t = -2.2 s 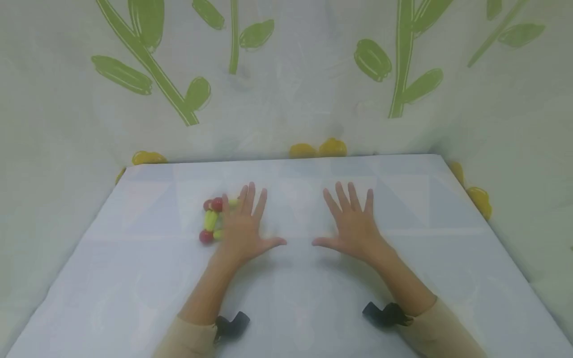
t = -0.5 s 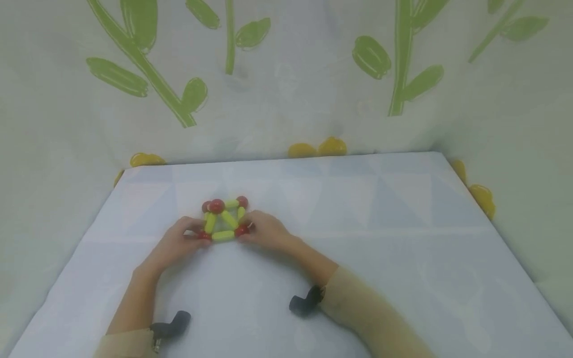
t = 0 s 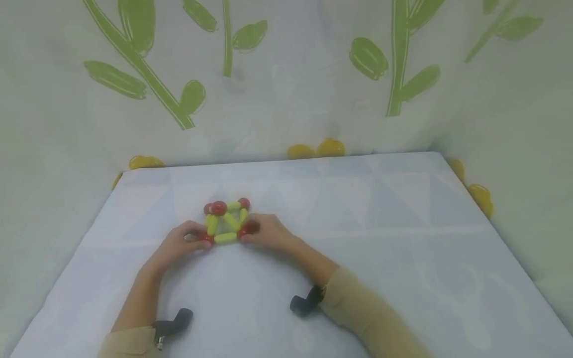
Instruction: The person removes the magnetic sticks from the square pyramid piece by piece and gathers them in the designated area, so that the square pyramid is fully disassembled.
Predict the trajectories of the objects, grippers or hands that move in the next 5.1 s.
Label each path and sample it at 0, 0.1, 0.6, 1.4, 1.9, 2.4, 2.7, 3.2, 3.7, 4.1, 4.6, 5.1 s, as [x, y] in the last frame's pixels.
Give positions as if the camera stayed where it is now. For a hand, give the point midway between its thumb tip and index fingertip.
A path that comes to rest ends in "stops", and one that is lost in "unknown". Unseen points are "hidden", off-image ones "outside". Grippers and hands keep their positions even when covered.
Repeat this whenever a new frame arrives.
magnetic square frame of green sticks and red balls: [227, 222] [228, 222] [241, 221] [267, 221] [285, 224] [306, 229] [311, 233] [312, 233] [313, 233] [313, 232] [315, 236] [311, 240]
red magnetic ball: [218, 208] [221, 208] [235, 207] [264, 205] [284, 208] [306, 214] [312, 217] [312, 216] [313, 216] [313, 216] [316, 218] [314, 223]
yellow-green magnetic stick: [231, 221] [233, 221] [247, 221] [276, 219] [295, 221] [317, 229] [322, 232] [322, 231] [325, 235] [324, 235] [328, 236] [329, 237]
yellow-green magnetic stick: [212, 225] [214, 225] [228, 223] [255, 221] [276, 223] [297, 230] [302, 233] [303, 232] [304, 232] [303, 234] [304, 244] [309, 253]
left hand: [207, 238] [209, 238] [222, 237] [250, 235] [268, 237] [289, 245] [295, 248] [300, 239] [305, 235] [302, 237] [302, 249] [299, 230]
right hand: [238, 236] [240, 236] [252, 235] [280, 234] [299, 237] [322, 244] [329, 248] [323, 226] [308, 216] [308, 215] [310, 219] [308, 225]

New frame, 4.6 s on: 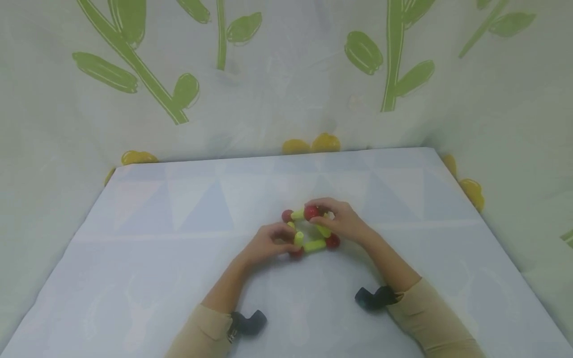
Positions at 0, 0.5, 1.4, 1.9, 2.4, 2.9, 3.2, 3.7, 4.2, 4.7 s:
magnetic square frame of green sticks and red balls: [310, 231] [306, 235] [309, 234] [311, 236] [307, 246] [306, 247] [305, 247] [304, 247] [305, 246] [302, 242]
red magnetic ball: [311, 213] [309, 218] [312, 210] [316, 201] [304, 216] [303, 215] [310, 207] [322, 203] [326, 198] [341, 181]
yellow-green magnetic stick: [323, 231] [324, 232] hidden hidden hidden hidden [316, 221] [320, 217] [320, 211] [320, 211]
yellow-green magnetic stick: [299, 239] [304, 248] [321, 245] [331, 245] [328, 253] stops
yellow-green magnetic stick: hidden [295, 222] [293, 227] [295, 237] [290, 253] stops
yellow-green magnetic stick: hidden hidden hidden [305, 208] [293, 222] [292, 222] [288, 220] [283, 214] stops
left hand: [297, 244] [294, 226] [293, 232] [291, 241] [292, 222] [293, 224] [289, 222] [286, 219] [286, 219] [283, 215]
right hand: [306, 214] [303, 220] [306, 217] [313, 202] [301, 218] [299, 219] [306, 208] [318, 206] [324, 201] [338, 181]

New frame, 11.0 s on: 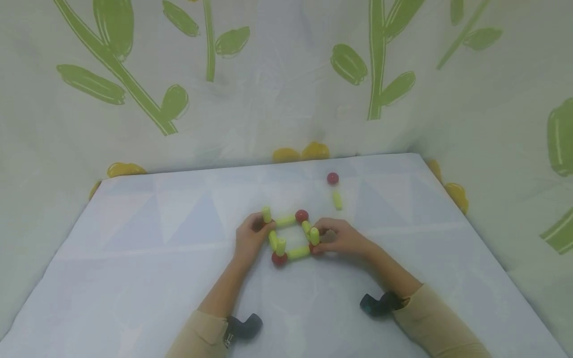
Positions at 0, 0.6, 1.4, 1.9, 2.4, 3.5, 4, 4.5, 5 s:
magnetic square frame of green sticks and red balls: [291, 238] [302, 231] stops
yellow-green magnetic stick: [314, 236] [326, 218] [330, 210] [340, 200] [351, 190] [360, 196] stops
yellow-green magnetic stick: [280, 247] [303, 242] [313, 240] stops
yellow-green magnetic stick: [267, 215] [273, 218] [278, 225] stops
left hand: [270, 221] [277, 227] [283, 234] stops
right hand: [310, 245] [321, 225] [325, 216] [336, 200] [349, 190] [358, 198] [363, 197] [352, 211] [312, 241]

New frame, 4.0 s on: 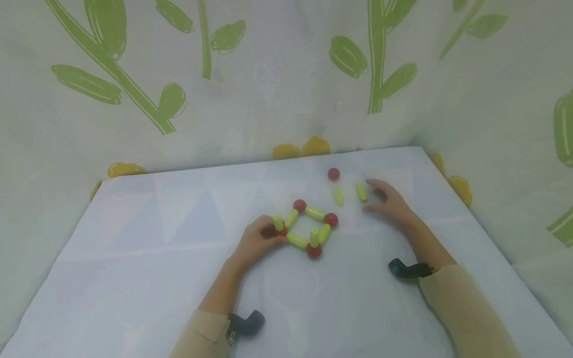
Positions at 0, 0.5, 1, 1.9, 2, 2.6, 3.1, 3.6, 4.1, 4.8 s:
yellow-green magnetic stick: [315, 237] [315, 237] [316, 234] [322, 229] [321, 233] [326, 224] [333, 215] [348, 201] [371, 193] [384, 189]
yellow-green magnetic stick: [278, 223] [278, 223] [279, 222] [281, 238] [281, 243] [291, 250] [300, 250] stops
right hand: [364, 193] [354, 207] [313, 239] [316, 239] [317, 241] [320, 232] [328, 221] [345, 200] [368, 193] [383, 189]

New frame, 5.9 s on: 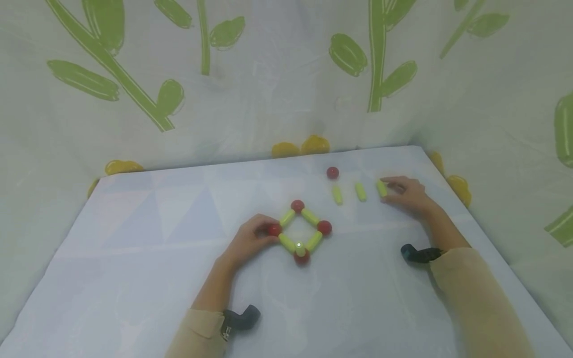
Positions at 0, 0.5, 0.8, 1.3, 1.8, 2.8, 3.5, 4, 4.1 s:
yellow-green magnetic stick: [300, 249] [300, 249] [301, 246] [305, 244] [306, 243] [314, 220] [337, 210] [374, 193] [381, 191]
right hand: [381, 189] [388, 191] [385, 196] [339, 215] [301, 245] [307, 221] [333, 208] [371, 193] [379, 189]

